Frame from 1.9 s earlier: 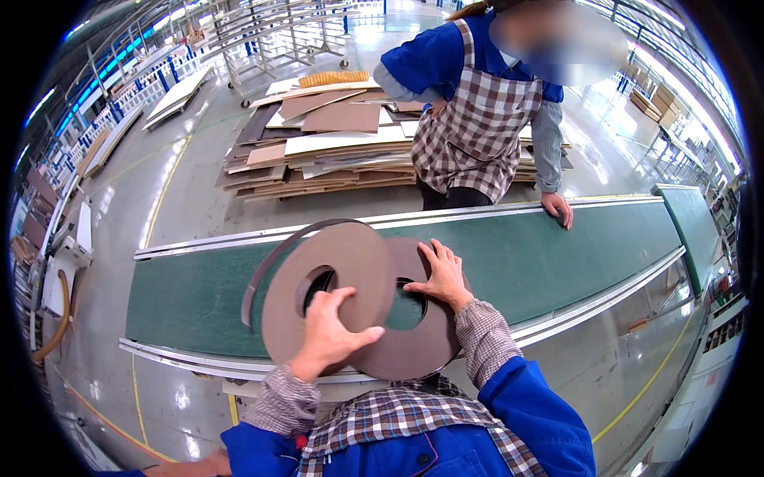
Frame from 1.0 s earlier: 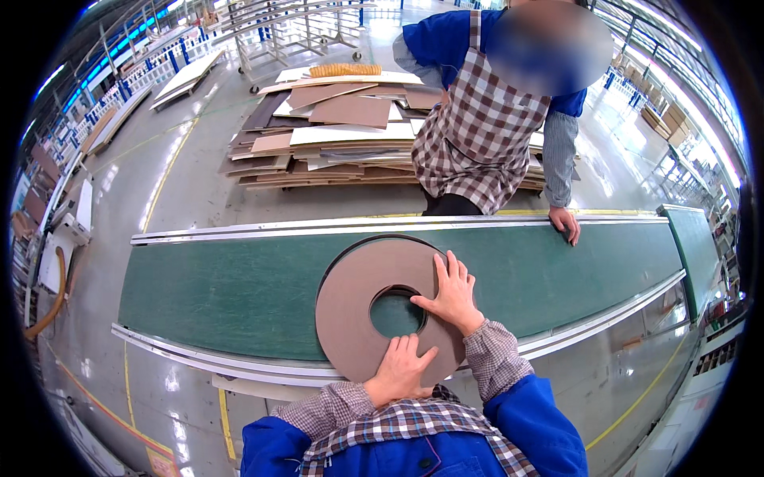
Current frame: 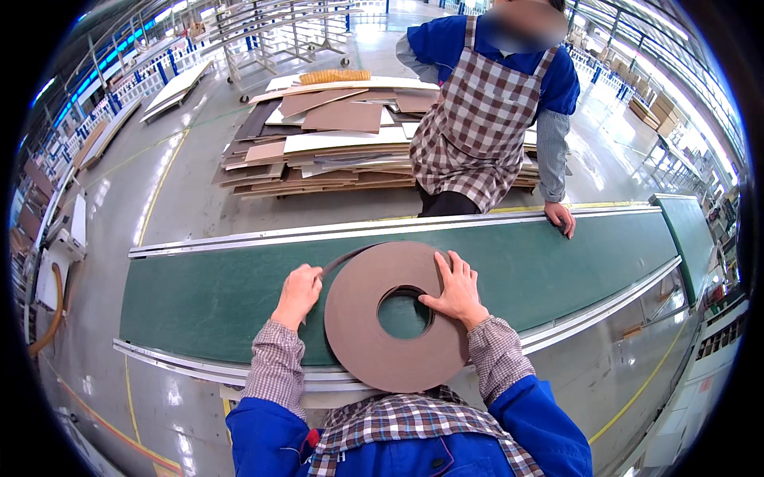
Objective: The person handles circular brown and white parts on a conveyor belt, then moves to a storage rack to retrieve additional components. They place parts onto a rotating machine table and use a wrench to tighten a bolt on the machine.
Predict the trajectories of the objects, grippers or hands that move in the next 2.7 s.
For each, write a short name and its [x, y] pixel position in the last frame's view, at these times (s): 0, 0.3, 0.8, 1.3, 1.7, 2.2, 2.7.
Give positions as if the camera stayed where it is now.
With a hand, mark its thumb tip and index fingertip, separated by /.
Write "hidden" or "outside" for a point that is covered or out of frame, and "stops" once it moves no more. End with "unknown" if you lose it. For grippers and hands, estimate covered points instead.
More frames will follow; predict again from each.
large brown edge banding rolls: [398, 316] [400, 316] [410, 315] [400, 310] [396, 315] [413, 346] [410, 358]
left hand: [320, 280]/[321, 273] [329, 297]/[329, 289] [347, 315]/[322, 297] [329, 310]/[326, 300] [327, 318]/[323, 308] [345, 387]/[336, 376] [356, 406]/[345, 394]
right hand: [424, 299]/[440, 254] [424, 299]/[442, 256] [398, 397]/[389, 337] [374, 381]/[379, 314] [371, 373]/[389, 336] [388, 401]/[411, 372] [388, 414]/[409, 379]

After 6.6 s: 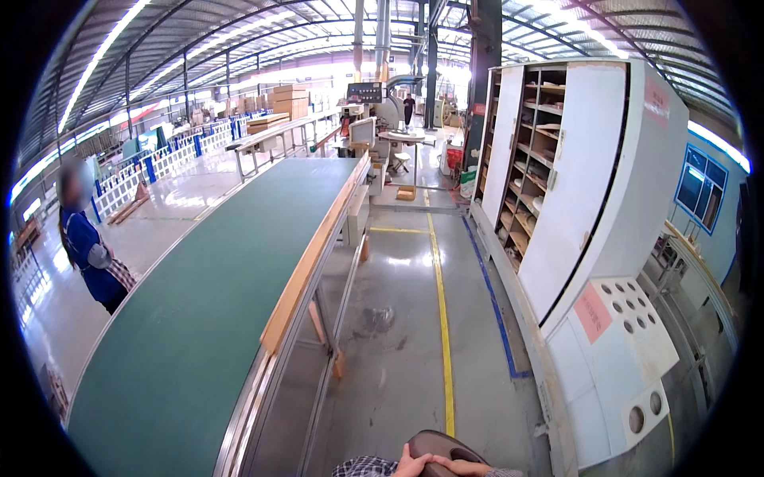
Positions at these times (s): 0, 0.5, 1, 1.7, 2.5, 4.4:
large brown edge banding rolls: [444, 452] [436, 341] [424, 267] [424, 226] [421, 210] [448, 207]
left hand: [434, 450]/[419, 440] [426, 335]/[412, 340] [418, 261]/[405, 270] [422, 223]/[414, 229] [421, 211]/[413, 220] [446, 201]/[442, 209]

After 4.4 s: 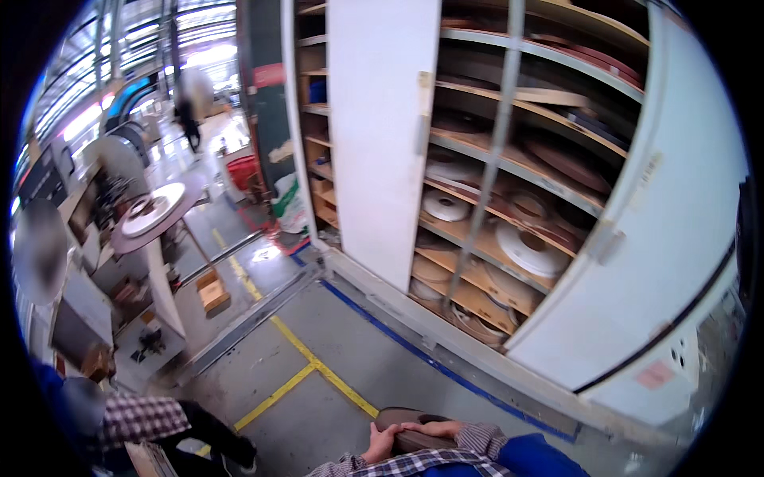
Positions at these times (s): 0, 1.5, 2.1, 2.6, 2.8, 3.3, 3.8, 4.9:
large brown edge banding rolls: [412, 429] [453, 278] [524, 232] [528, 230] [522, 236] [522, 244] hidden hidden
left hand: [398, 426]/[379, 419] [434, 265]/[435, 252] [493, 229]/[485, 220] [508, 216]/[501, 209] [496, 208]/[492, 206] [500, 212]/[495, 207] [521, 218]/[511, 208] [271, 229]/[271, 232]
right hand: [403, 424]/[401, 429] [442, 261]/[449, 292] [498, 228]/[508, 235] [518, 204]/[519, 206] [514, 202]/[516, 202] unknown

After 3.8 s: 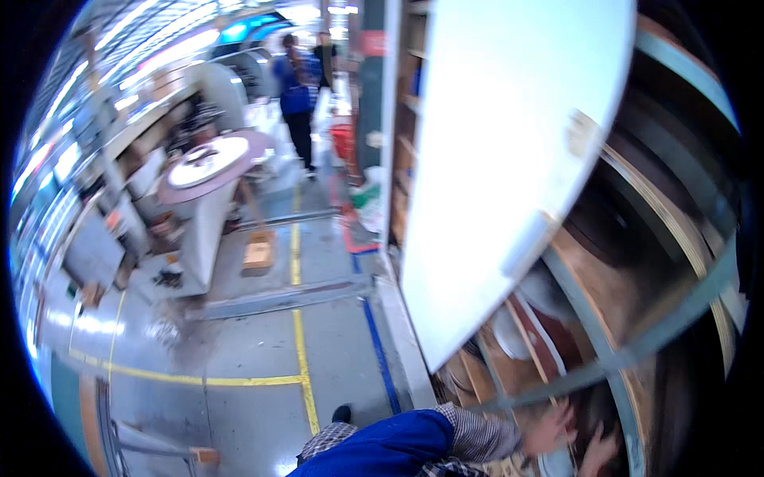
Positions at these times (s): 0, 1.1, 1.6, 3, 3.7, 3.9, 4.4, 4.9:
small brown edge banding coil: [199, 155] [199, 155] [199, 155] [199, 155] [199, 155] [199, 155] [199, 155] [190, 171]
white adhesive tape roll: hidden [198, 166] [198, 166] [262, 114] [246, 109] [228, 105] [164, 149] [164, 144]
left hand: [573, 435]/[577, 411] [280, 254]/[282, 255] [216, 169]/[215, 170] [257, 124]/[258, 126] [246, 128]/[246, 129] [231, 118]/[230, 121] [163, 162]/[159, 163] [189, 157]/[188, 160]
right hand: [603, 426]/[617, 423] [300, 222]/[300, 221] [275, 176]/[275, 173] [270, 127]/[262, 123] [251, 112]/[248, 121] [242, 118]/[240, 125] [230, 129]/[230, 133] [215, 137]/[215, 141]

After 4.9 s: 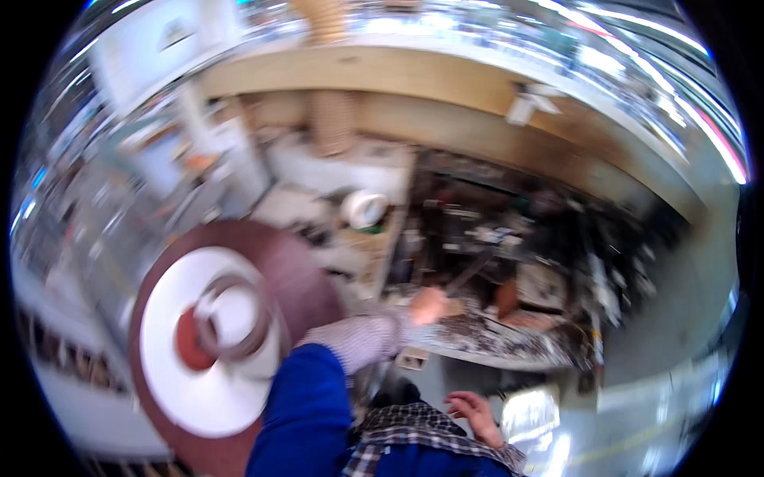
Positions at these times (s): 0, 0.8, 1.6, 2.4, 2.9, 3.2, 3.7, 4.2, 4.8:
small brown edge banding coil: [232, 317] [244, 304] [245, 303] [248, 303] [248, 308] [252, 323] [213, 394] [175, 474] [129, 448]
left hand: [440, 306]/[436, 305] [291, 440]/[308, 451] [282, 399]/[301, 407] [297, 365]/[287, 347] [297, 340]/[265, 323] [294, 344]/[269, 339] outside/[182, 473] unknown
right hand: [455, 400]/[450, 396] [331, 286]/[325, 286] [274, 318]/[281, 323] [318, 348]/[307, 322] [330, 303]/[336, 297] [325, 299]/[327, 288] [186, 403]/[167, 396] outside [90, 439]/[90, 439]

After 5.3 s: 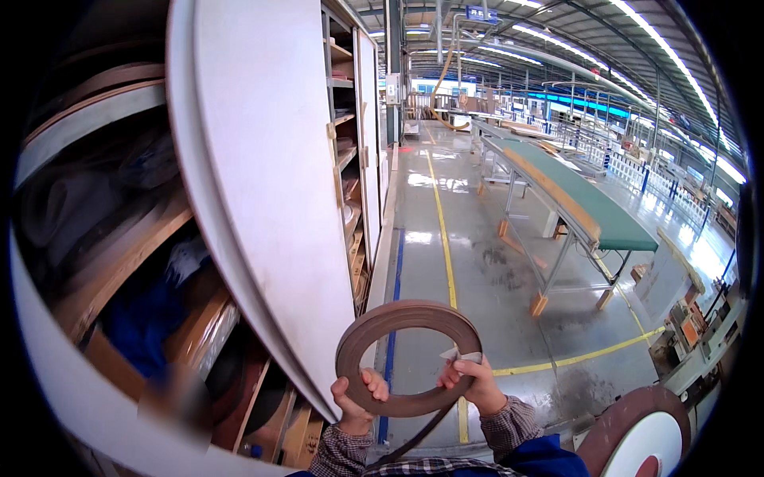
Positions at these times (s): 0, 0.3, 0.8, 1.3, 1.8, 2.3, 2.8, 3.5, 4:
small brown edge banding coil: [408, 358] [433, 296] [453, 233] [429, 224] [412, 202] [411, 201] [432, 213] [436, 193] [434, 196]
left hand: [338, 378]/[369, 380] [377, 305]/[397, 316] [426, 264]/[437, 264] [416, 231]/[405, 223] [402, 206]/[398, 198] [405, 202]/[391, 200] [431, 214]/[424, 214] [435, 209]/[430, 209] [435, 204]/[435, 204]
right hand: [458, 365]/[441, 349] [467, 301]/[458, 292] [476, 229]/[473, 229] [445, 219]/[439, 218] [423, 196]/[414, 202] [406, 187]/[409, 196] [415, 204]/[416, 209] [434, 176]/[425, 175] [436, 190]/[428, 190]

